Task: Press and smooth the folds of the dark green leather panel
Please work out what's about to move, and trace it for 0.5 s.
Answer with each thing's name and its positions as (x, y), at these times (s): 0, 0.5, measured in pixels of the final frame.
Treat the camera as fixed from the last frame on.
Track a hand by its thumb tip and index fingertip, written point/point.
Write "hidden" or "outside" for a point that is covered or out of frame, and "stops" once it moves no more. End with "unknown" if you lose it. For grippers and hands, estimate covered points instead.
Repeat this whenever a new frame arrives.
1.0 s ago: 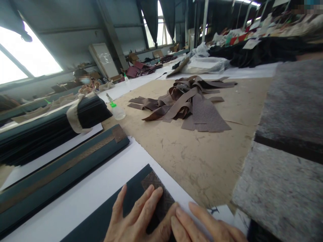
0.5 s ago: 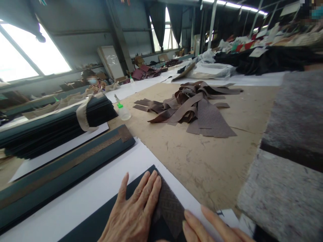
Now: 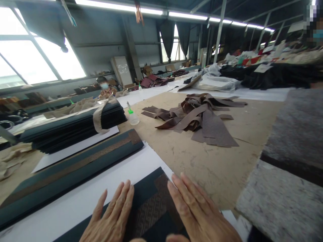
left hand: (138, 241)/(135, 189) (121, 232)/(115, 197)
right hand: (169, 233)/(170, 189) (159, 193)/(159, 172)

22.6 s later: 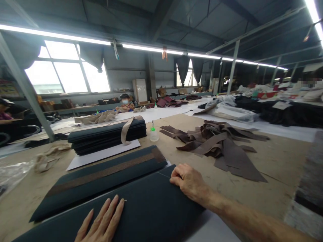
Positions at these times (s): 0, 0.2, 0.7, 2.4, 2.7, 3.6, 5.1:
plain dark green leather panel: (119, 212) (121, 213) (113, 218) outside (110, 220) (111, 221) (114, 233)
right hand: (172, 180)/(174, 181) (173, 175)/(174, 177) (180, 183)/(181, 182) unknown

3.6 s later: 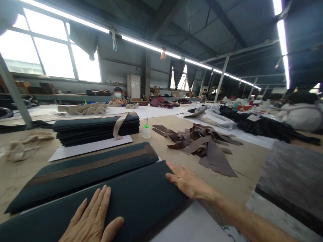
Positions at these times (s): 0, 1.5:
plain dark green leather panel: (103, 208) (109, 218)
left hand: (108, 233)/(113, 201) outside/(121, 198)
right hand: (166, 176)/(165, 166) (152, 213)/(136, 203)

